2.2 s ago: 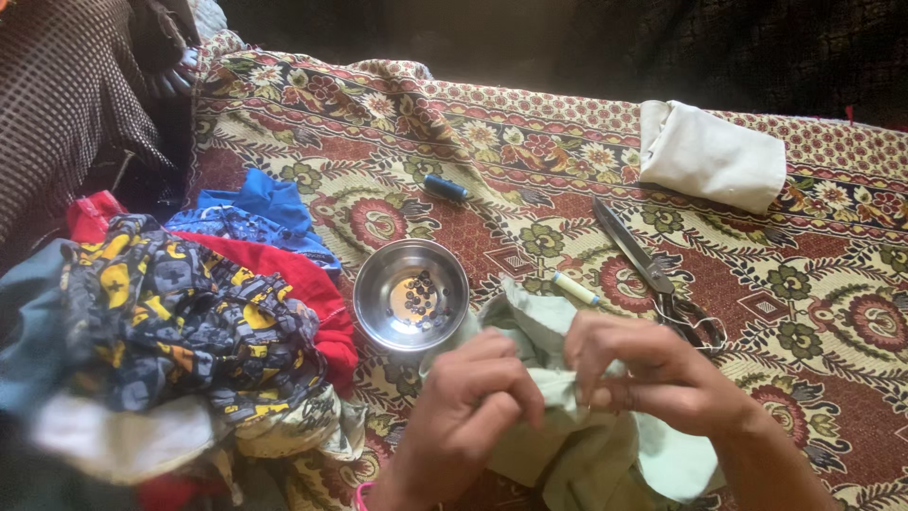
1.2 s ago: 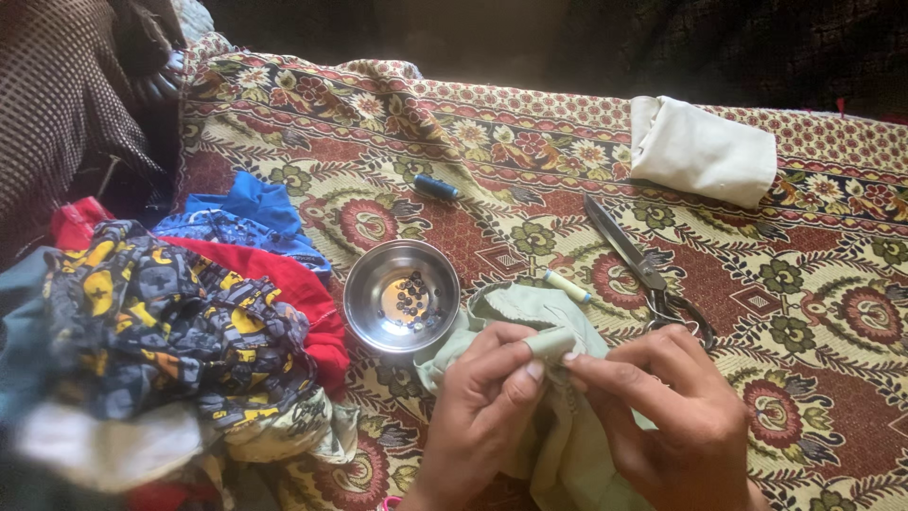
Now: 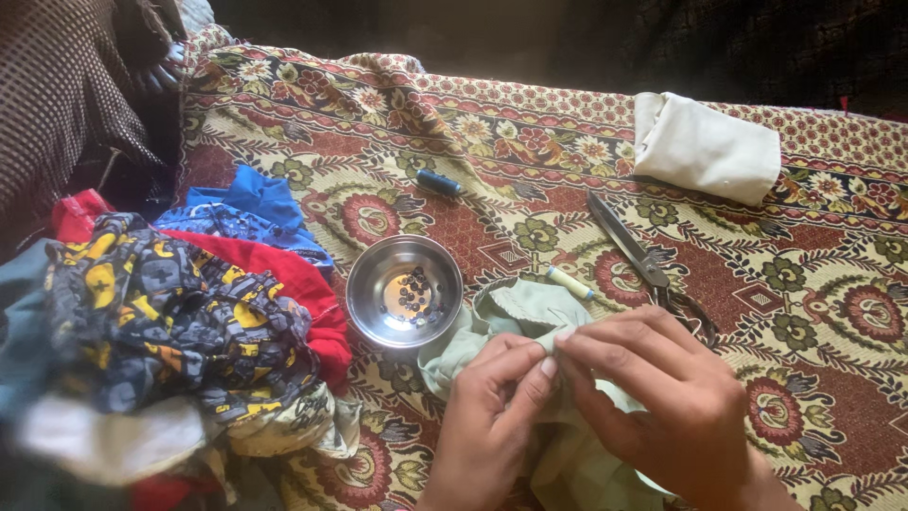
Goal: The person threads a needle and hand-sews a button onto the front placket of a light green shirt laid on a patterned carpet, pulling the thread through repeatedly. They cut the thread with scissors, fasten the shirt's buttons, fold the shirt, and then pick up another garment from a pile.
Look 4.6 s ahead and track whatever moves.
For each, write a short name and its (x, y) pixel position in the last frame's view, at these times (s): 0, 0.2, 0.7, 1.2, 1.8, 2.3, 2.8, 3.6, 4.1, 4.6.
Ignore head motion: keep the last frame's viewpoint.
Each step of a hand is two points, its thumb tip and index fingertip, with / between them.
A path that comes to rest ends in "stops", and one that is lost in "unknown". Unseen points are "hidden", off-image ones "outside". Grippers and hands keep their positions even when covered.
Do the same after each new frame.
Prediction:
light green shirt: (560, 405) (555, 412) (560, 400) (563, 400) (561, 411) (563, 419) (562, 415) (552, 415) (560, 397) (537, 387)
needle with pale thread: (560, 348) (559, 358) (577, 357) hidden hidden (572, 369) (559, 363) (542, 351) (645, 326) (642, 323)
left hand: (551, 365)/(569, 355) (550, 368)/(556, 363) (538, 354)/(554, 350) (551, 368)/(556, 353) (544, 381)/(527, 382) (544, 387)/(557, 387) (544, 384)/(557, 390) (532, 360)/(533, 353) (458, 302)/(460, 299) (402, 281)/(407, 277)
right hand: (572, 363)/(571, 339) (565, 367)/(573, 347) (588, 354)/(587, 334) (582, 357)/(578, 339) (586, 393)/(584, 387) (581, 363)/(574, 307) (572, 379)/(568, 360) (553, 364)/(544, 347) (853, 299)/(856, 294) (864, 328)/(864, 331)

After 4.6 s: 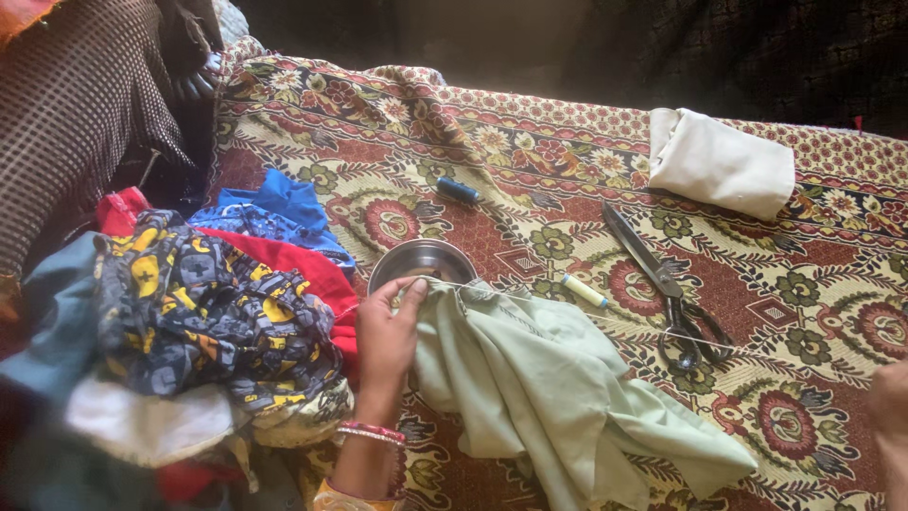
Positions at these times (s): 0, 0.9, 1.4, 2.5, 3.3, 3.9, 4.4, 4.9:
light green shirt: (550, 389) (556, 403) (563, 407) (562, 407) (566, 411) (566, 428) (581, 410) (582, 414)
needle with pale thread: (653, 332) (563, 344) (572, 349) (563, 349) (555, 350) (591, 344) (622, 340) (649, 313)
left hand: (421, 282)/(426, 278) (521, 343)/(518, 333) (542, 354)/(552, 352) (548, 361)/(560, 361) (555, 364)/(564, 366) (559, 335)/(559, 328) (571, 326)/(574, 324) (531, 301)/(539, 298)
right hand: (877, 343)/(877, 346) (584, 349)/(580, 337) (605, 349)/(617, 321) (590, 357)/(579, 338) (582, 365)/(568, 348) (572, 333)/(571, 327) (666, 335)/(670, 341) (808, 306)/(801, 305)

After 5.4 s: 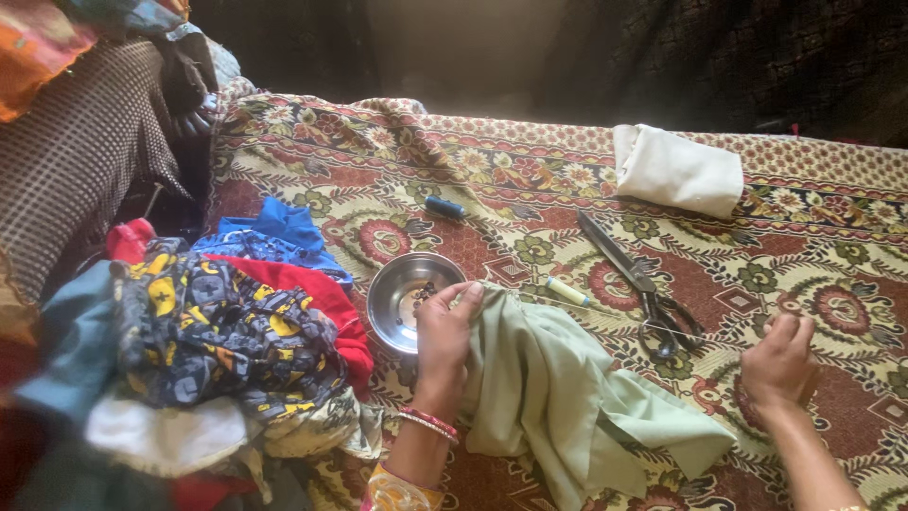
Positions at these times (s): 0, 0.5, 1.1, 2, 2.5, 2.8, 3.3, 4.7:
light green shirt: (560, 390) (546, 385) (567, 392) (599, 399) (559, 395) (562, 387) stops
needle with pale thread: (624, 317) (646, 333) (576, 322) hidden hidden hidden hidden (536, 302)
left hand: (479, 283)/(487, 282) (458, 279)/(463, 276) (541, 316)/(548, 313) (594, 377)/(594, 368) (516, 350)/(504, 332) (432, 319)/(428, 311) (433, 326)/(435, 324) (523, 314)/(525, 305)
right hand: (780, 329)/(776, 331) (840, 352)/(838, 362) (597, 336)/(591, 320) (637, 361)/(639, 366) (534, 325)/(542, 310) (577, 300)/(582, 282) (581, 325)/(564, 306) (561, 312)/(545, 294)

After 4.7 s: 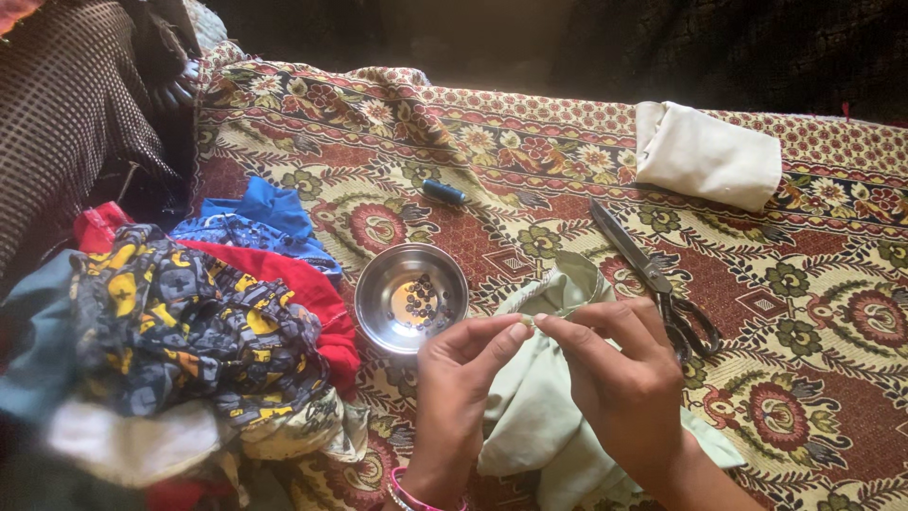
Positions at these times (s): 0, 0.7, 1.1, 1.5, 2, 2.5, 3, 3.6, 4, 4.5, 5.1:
light green shirt: (550, 397) (550, 397) (550, 397) (550, 397) (550, 397) (550, 397) (550, 397) (550, 397) (580, 394) stops
needle with pale thread: (535, 321) (558, 322) (548, 333) (551, 343) (553, 350) (637, 295) (593, 317) (580, 334) (600, 332) (629, 311) (634, 319)
small pale button: (526, 325) (535, 334) (542, 338) (546, 348) (551, 356) (505, 335) (516, 332) (532, 340) (540, 340) (552, 340) (553, 341)
left hand: (519, 332)/(523, 319) (526, 337)/(533, 325) (530, 346)/(539, 338) (532, 355)/(543, 347) (535, 368)/(543, 354) (505, 340)/(504, 335) (513, 338)/(513, 334) (533, 341)/(527, 338) (559, 363)/(537, 323) (542, 344)/(548, 345) (546, 346)/(552, 341)
right hand: (564, 334)/(545, 314) (569, 324)/(573, 293) (574, 338)/(555, 320) (565, 350)/(554, 332) (561, 367)/(553, 346) (829, 264)/(802, 274) (677, 316)/(646, 297) (619, 343)/(613, 338) (640, 343)/(632, 340) (680, 309)/(676, 304) (691, 316)/(687, 309)

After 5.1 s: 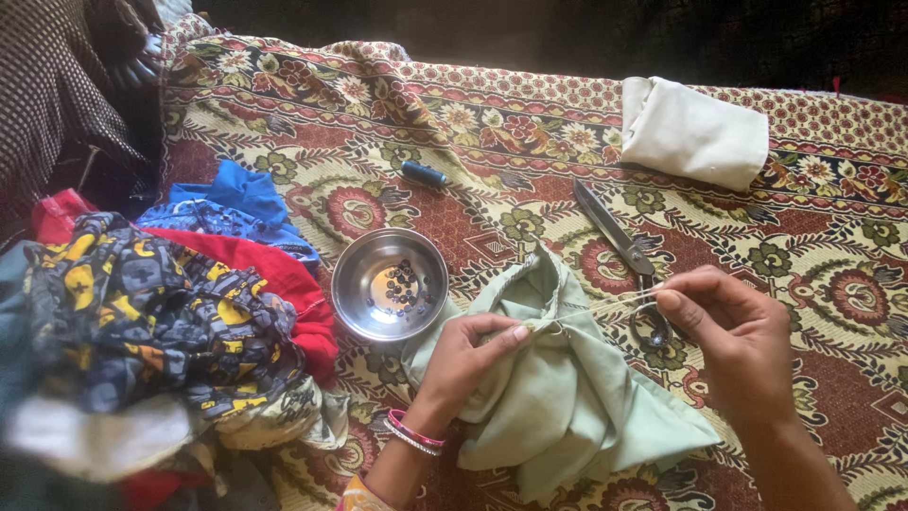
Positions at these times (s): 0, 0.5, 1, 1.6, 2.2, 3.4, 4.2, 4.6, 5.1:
needle with pale thread: (610, 305) (568, 331) (551, 329) (548, 330) (546, 333) (550, 326) (574, 279) (598, 298) (546, 359)
small pale button: (531, 328) (529, 327) (540, 328) (540, 331) (541, 333) hidden hidden (541, 378) (530, 367)
left hand: (522, 334)/(530, 329) (520, 331)/(529, 319) (528, 332)/(540, 321) (530, 336)/(540, 323) (534, 343)/(540, 321) (525, 355)/(537, 319) (529, 352)/(524, 338) (529, 377)/(533, 368) (514, 368)/(521, 357)
right hand: (667, 302)/(663, 295) (632, 335)/(620, 298) (569, 352)/(560, 329) (565, 352)/(554, 331) (567, 353)/(556, 332) (556, 338)/(564, 316) (600, 224)/(586, 234) (633, 189)/(645, 195) (545, 342)/(530, 336)

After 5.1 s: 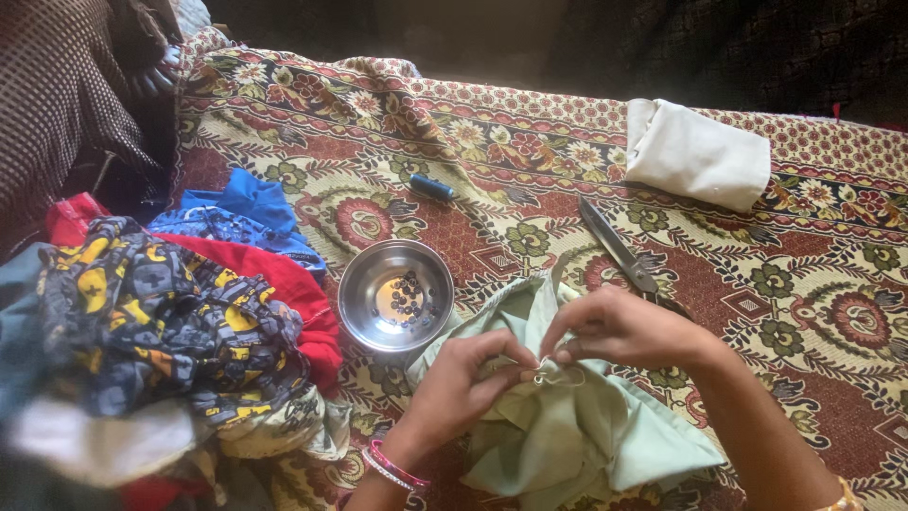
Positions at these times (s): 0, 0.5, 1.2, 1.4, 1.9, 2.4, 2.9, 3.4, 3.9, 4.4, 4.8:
light green shirt: (560, 405) (563, 409) (560, 409) (560, 409) (556, 402) (550, 402) (540, 405) (537, 403) (537, 403) (541, 395) (529, 406)
needle with pale thread: (556, 369) (575, 307) (548, 354) (546, 351) (544, 326) (535, 331) (535, 340) (532, 336) (524, 336) (521, 333) (518, 340)
small pale button: (541, 376) (558, 396) (548, 372) (546, 369) (537, 357) (530, 350) (529, 348) (524, 344) (520, 338) (511, 331) hidden
left hand: (524, 377)/(532, 366) (544, 395)/(546, 385) (536, 378)/(542, 367) (538, 378)/(544, 365) (523, 360)/(530, 354) (517, 352)/(528, 345) (515, 352)/(525, 342) (514, 347)/(521, 340) (510, 341)/(515, 336) (505, 335)/(507, 330) (517, 346)/(519, 339)
right hand: (556, 352)/(540, 345) (596, 227)/(589, 226) (562, 362)/(556, 364) (551, 345)/(561, 352) (571, 305)/(567, 303) (546, 331)/(539, 326) (549, 343)/(540, 340) (554, 344)/(542, 330) (535, 343)/(523, 313) (560, 348)/(561, 346) (528, 346)/(527, 339)

